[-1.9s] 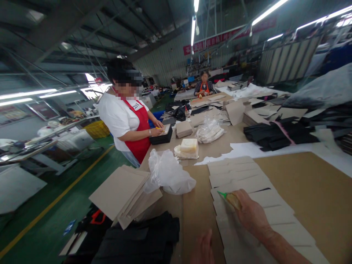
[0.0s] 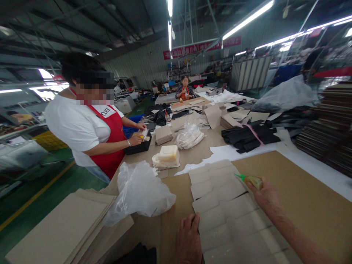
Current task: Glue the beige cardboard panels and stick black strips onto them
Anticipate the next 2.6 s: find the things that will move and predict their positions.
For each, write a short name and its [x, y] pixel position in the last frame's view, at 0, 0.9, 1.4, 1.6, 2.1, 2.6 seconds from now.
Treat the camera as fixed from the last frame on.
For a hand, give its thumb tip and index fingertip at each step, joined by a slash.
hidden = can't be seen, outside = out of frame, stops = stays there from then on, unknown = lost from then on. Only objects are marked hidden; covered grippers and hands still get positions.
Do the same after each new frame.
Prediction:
yellow glue bottle with green nozzle: hidden [243, 185] [234, 187] [231, 188] [223, 192] [212, 196]

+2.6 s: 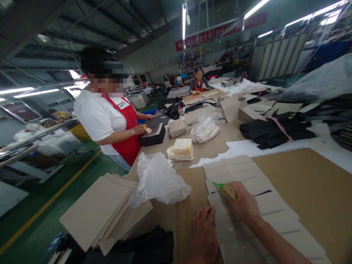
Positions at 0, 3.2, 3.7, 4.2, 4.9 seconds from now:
yellow glue bottle with green nozzle: [228, 191] hidden [236, 174] [232, 174] [235, 175]

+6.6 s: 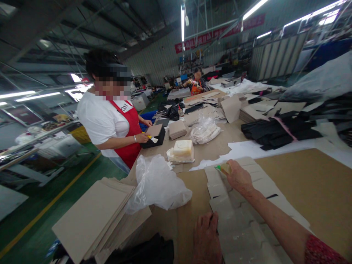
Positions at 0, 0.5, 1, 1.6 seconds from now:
yellow glue bottle with green nozzle: [224, 169] [218, 171] [238, 165] [241, 164]
right hand: [225, 169]/[228, 168] [218, 169]/[221, 169] [235, 163]/[241, 165] [240, 164]/[245, 164]

